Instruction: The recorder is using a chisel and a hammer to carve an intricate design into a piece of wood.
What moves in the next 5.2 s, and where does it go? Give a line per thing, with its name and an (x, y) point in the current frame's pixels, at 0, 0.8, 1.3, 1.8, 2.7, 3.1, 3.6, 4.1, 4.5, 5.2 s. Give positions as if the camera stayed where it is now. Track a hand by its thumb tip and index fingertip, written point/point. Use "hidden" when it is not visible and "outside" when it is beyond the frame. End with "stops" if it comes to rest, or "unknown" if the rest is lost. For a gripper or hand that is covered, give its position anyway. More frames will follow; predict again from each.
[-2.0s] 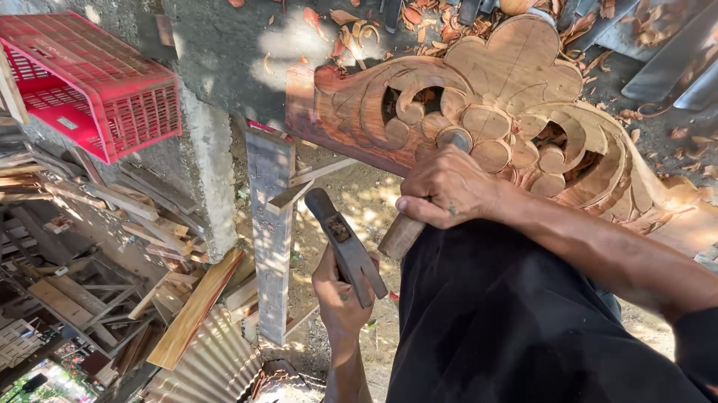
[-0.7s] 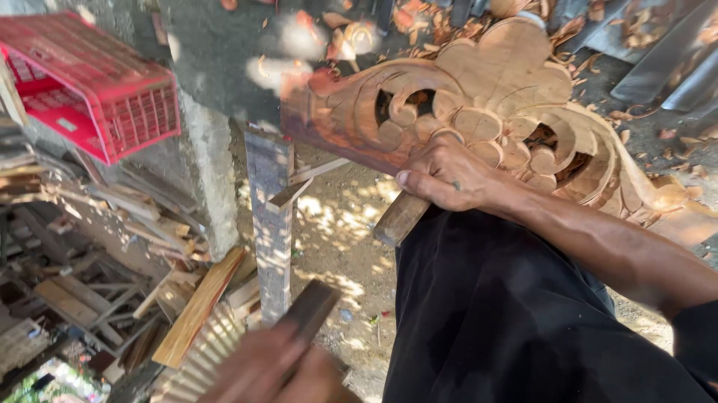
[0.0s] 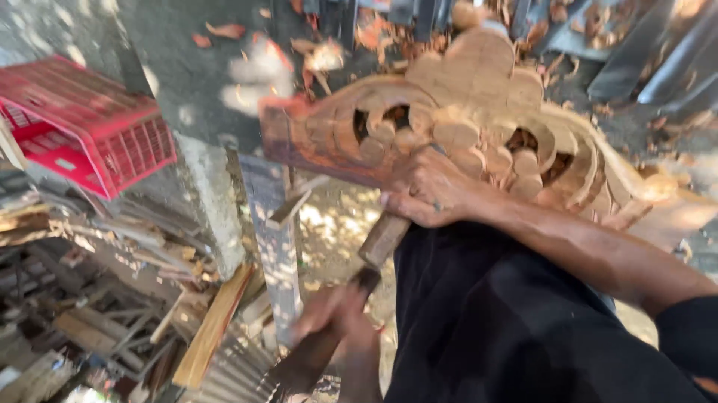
claw hammer: (316, 347) (329, 300) (297, 305) (268, 308) (289, 127) (306, 132) (298, 113) (277, 113) (231, 23) (263, 105)
wooden-handled chisel: (397, 217) (401, 204) (388, 192) (401, 189) (516, 207) (531, 235) (495, 219) (470, 219) (412, 227) (402, 189)
left hand: (359, 278)/(344, 277) (369, 286)/(339, 280) (349, 286)/(327, 284) (329, 288)/(305, 289) (305, 151)/(290, 151) (304, 156)/(286, 142) (299, 132)/(278, 121) (275, 135)/(279, 98) (217, 47)/(216, 14) (236, 109)/(230, 69)
right hand: (387, 201)/(417, 202) (395, 189)/(416, 192) (392, 168)/(410, 180) (403, 164)/(419, 179) (568, 215)/(486, 217) (474, 210)/(516, 210) (439, 186)/(448, 189) (444, 179)/(458, 187) (404, 175)/(420, 186) (399, 129)/(409, 142)

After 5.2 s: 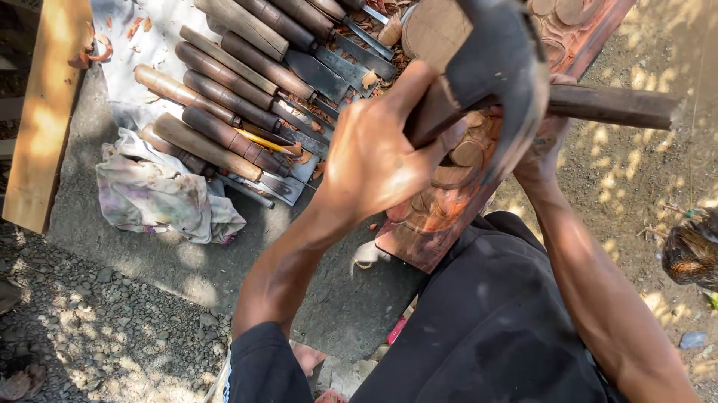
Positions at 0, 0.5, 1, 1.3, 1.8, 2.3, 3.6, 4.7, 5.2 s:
claw hammer: (477, 84) (413, 111) (538, 63) (494, 70) (579, 72) (579, 70) (464, 112) (574, 85) (560, 141)
wooden-handled chisel: (589, 103) (653, 113) hidden hidden hidden hidden hidden hidden hidden
left hand: (461, 126)/(434, 101) (585, 109)/(663, 4) (607, 99)/(668, 68) (588, 82)/(648, 43) (632, 84)/(667, 64) (575, 63)/(648, 19) (541, 90)/(639, 41) (539, 92)/(559, 31) (546, 134)/(592, 96)
right hand: (519, 89)/(537, 84) (526, 82)/(547, 74) (536, 104)/(556, 97) (537, 106)/(557, 97) (534, 108)/(557, 97) (529, 111)/(552, 97) (530, 105)/(557, 83) (497, 84)/(520, 56) (535, 64)/(546, 51)

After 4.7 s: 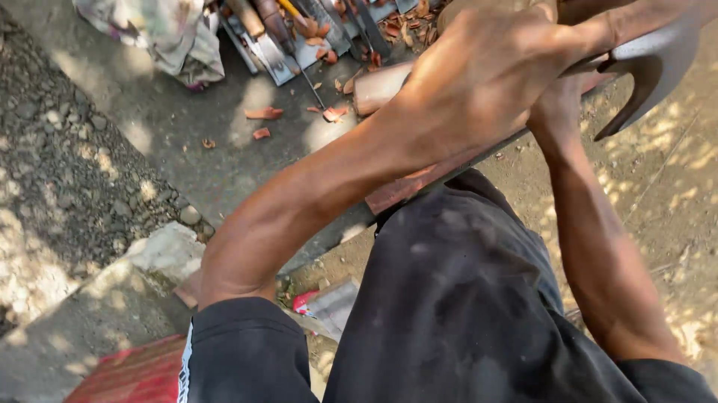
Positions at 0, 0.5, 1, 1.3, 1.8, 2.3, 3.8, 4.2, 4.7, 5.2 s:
claw hammer: (583, 62) (568, 85) (613, 73) (468, 79) (540, 73) (626, 68) (454, 118) (603, 72) (455, 119) (457, 121)
wooden-handled chisel: hidden hidden hidden hidden hidden hidden hidden (583, 78) outside outside
left hand: (551, 64)/outside (555, 82)/(620, 31) (591, 40)/outside (601, 48)/(675, 6) outside (642, 80)/(632, 82) (649, 25)/outside (561, 59)/(683, 4) (464, 144)/(451, 96) (462, 146)/(448, 97)
right hand: (502, 78)/(530, 61) (532, 84)/(543, 78) (539, 79)/(557, 55) (535, 78)/(554, 53) (528, 87)/(549, 55) (521, 107)/(545, 71) (529, 104)/(531, 68) (528, 99)/(532, 66) (669, 42)/(676, 42) (622, 46)/(641, 25)

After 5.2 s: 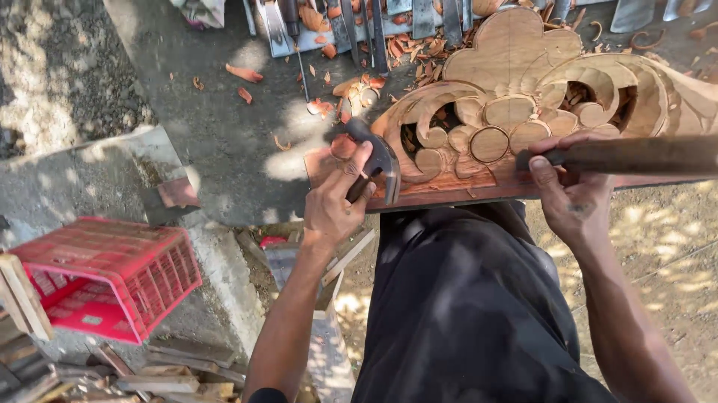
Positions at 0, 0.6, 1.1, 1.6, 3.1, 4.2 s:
claw hammer: (372, 166) (344, 58) (477, 18) (440, 75) outside outside
wooden-handled chisel: (628, 156) (525, 169) (509, 198) hidden (512, 180) hidden
left hand: (373, 187)/(367, 144) (328, 85)/(333, 9) (416, 28)/outside (495, 136)/(519, 146) (479, 56)/(525, 30) (459, 18)/outside
right hand: (537, 160)/(561, 148) (487, 121)/(508, 130) (485, 143)/(503, 146) (479, 146)/(499, 149) (452, 169)/(476, 159) (467, 135)/(491, 112)

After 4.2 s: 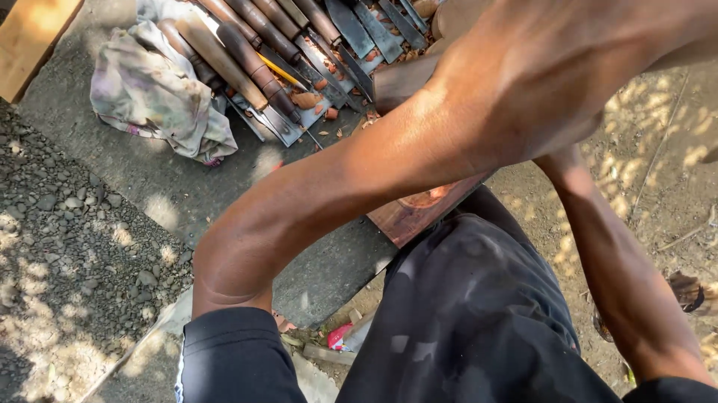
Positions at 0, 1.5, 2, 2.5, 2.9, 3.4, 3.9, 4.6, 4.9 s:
claw hammer: (406, 84) (403, 191) (513, 335) (539, 323) (542, 274) (527, 293) (526, 327) (496, 314) (510, 294)
wooden-handled chisel: hidden (507, 103) (535, 216) (535, 218) (528, 215) (519, 217) (493, 214) (491, 208) (552, 223)
left hand: (591, 67)/(662, 3) (447, 200)/(368, 165) (536, 302)/(523, 312) (560, 297)/(541, 307) (552, 253)/(550, 261) (548, 268)/(549, 276) (540, 286)/(533, 303) (510, 280)/(510, 290) (536, 280)/(526, 281)
right hand: (514, 149)/(525, 121) (503, 119)/(479, 108) (569, 250)/(539, 218) (557, 244)/(530, 214) (554, 241)/(528, 215) (541, 235)/(509, 216) (507, 237)/(483, 214) (506, 227)/(479, 204) (558, 240)/(521, 210)

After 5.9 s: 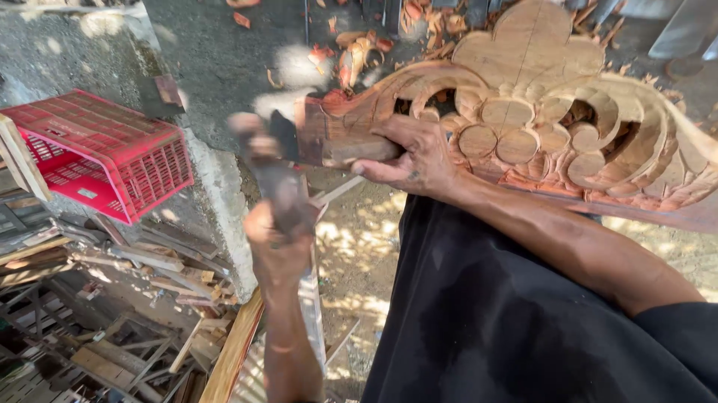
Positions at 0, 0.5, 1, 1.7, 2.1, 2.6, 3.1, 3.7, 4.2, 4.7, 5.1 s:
claw hammer: (278, 185) (319, 171) (188, 48) (298, 56) outside (286, 4) (321, 46) (334, 3) (372, 76) (380, 105) (408, 101)
wooden-handled chisel: (376, 148) (382, 150) (371, 73) (370, 50) (379, 36) (381, 50) (393, 55) (505, 72) (623, 73) outside (590, 52)
left hand: (318, 207)/(310, 201) (329, 198)/(321, 190) (232, 94)/(221, 91) (292, 69)/(284, 53) (270, 44)/(246, 58) (283, 56)/(268, 55) (302, 74)/(296, 65) (322, 52)/(318, 34) (351, 117)/(360, 80) (364, 151)/(366, 122) (393, 155)/(392, 113)
right hand: (360, 170)/(377, 140) (355, 168)/(372, 136) (342, 84)/(371, 63) (346, 66)/(380, 39) (341, 49)/(370, 30) (351, 67)/(380, 36) (367, 55)/(400, 30) (497, 85)/(521, 68) (534, 94)/(591, 56) outside (514, 81)/(543, 60)

